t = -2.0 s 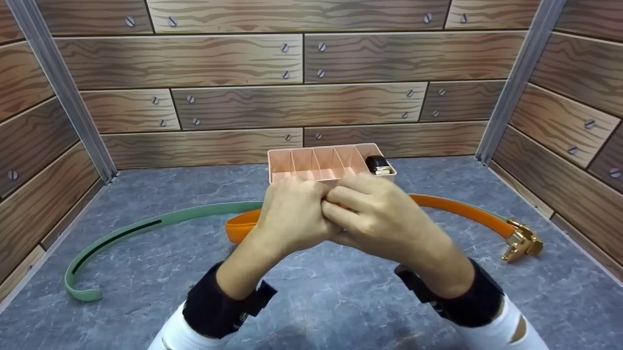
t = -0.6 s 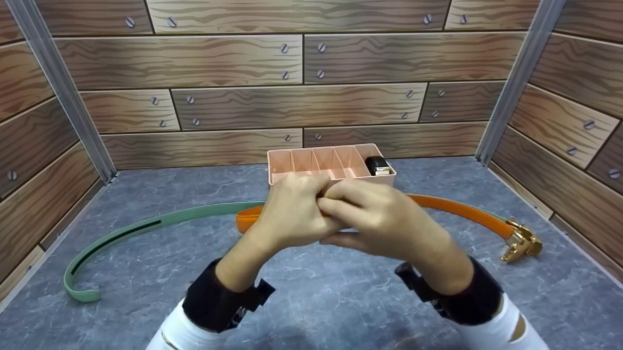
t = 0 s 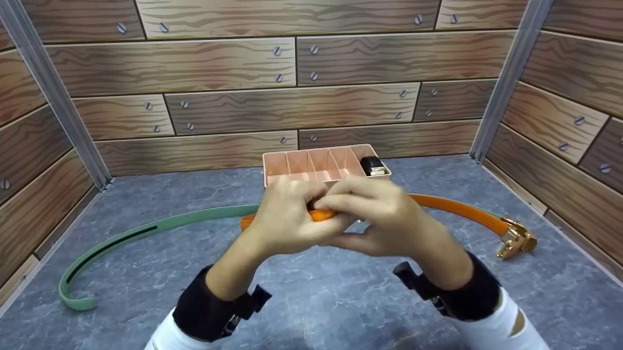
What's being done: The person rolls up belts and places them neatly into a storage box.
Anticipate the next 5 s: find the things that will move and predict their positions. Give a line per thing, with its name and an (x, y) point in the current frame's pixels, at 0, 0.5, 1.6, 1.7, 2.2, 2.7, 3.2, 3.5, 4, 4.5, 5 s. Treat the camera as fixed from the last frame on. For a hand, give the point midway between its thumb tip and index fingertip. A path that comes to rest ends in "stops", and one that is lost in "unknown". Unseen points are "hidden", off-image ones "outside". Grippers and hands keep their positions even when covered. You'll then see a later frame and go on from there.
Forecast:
orange belt with gold buckle: (322, 215) (325, 217) (328, 219) (329, 218) (327, 222) (331, 223) (330, 223) (329, 221) (331, 226) (327, 226) (331, 220)
left hand: (347, 218) (352, 222) (342, 222) (346, 221) (345, 223) (360, 227) (359, 223) (357, 224) (354, 227) (343, 224) (361, 224)

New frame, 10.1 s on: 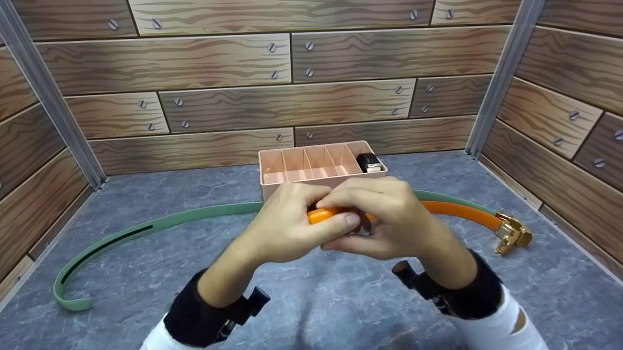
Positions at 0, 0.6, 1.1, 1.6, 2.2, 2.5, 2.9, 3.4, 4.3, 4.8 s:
left hand: (352, 225) (360, 227) (359, 226) (358, 223) (363, 220) (356, 223) (353, 230) (362, 228) (362, 213) (361, 199)
right hand: (329, 231) (330, 233) (327, 234) (326, 231) (336, 226) (330, 230) (331, 233) (335, 234) (335, 226) (338, 222)

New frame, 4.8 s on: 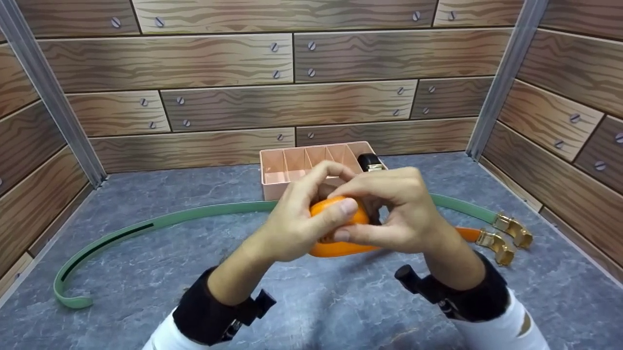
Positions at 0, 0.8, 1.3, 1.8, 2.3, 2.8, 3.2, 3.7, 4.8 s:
orange belt with gold buckle: (333, 207) (329, 208) (335, 215) (333, 216) (328, 210) (325, 209) (326, 210) (334, 220) (328, 212)
right hand: (340, 221) (336, 225) (340, 218) (335, 219) (333, 223) (332, 226) (332, 229) (336, 223) (329, 231)

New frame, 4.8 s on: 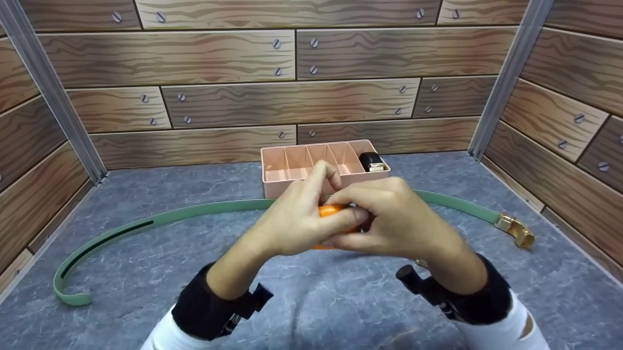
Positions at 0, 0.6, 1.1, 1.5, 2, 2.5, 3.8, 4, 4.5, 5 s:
orange belt with gold buckle: (331, 211) (334, 221) (345, 186) (341, 178) (341, 193) (336, 180) (334, 181) (329, 172) (334, 196) (332, 196)
left hand: (358, 207) (359, 202) (349, 190) (355, 186) (354, 206) (343, 190) (346, 187) (340, 178) (341, 206) (342, 206)
right hand: (332, 230) (335, 227) (359, 190) (360, 177) (349, 196) (354, 189) (351, 192) (348, 188) (350, 205) (345, 205)

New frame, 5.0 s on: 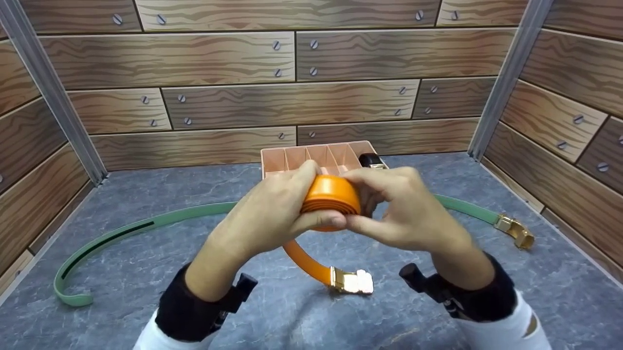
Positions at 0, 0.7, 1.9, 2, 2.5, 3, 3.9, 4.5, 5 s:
orange belt with gold buckle: (331, 197) (325, 178) (331, 184) (332, 182) (338, 194) (331, 181) (330, 178) (334, 197) (331, 175)
left hand: (341, 207) (320, 175) (334, 185) (332, 182) (341, 202) (335, 184) (333, 179) (343, 201) (337, 174)
right hand: (344, 206) (342, 190) (345, 202) (346, 198) (344, 213) (344, 200) (345, 199) (342, 213) (351, 192)

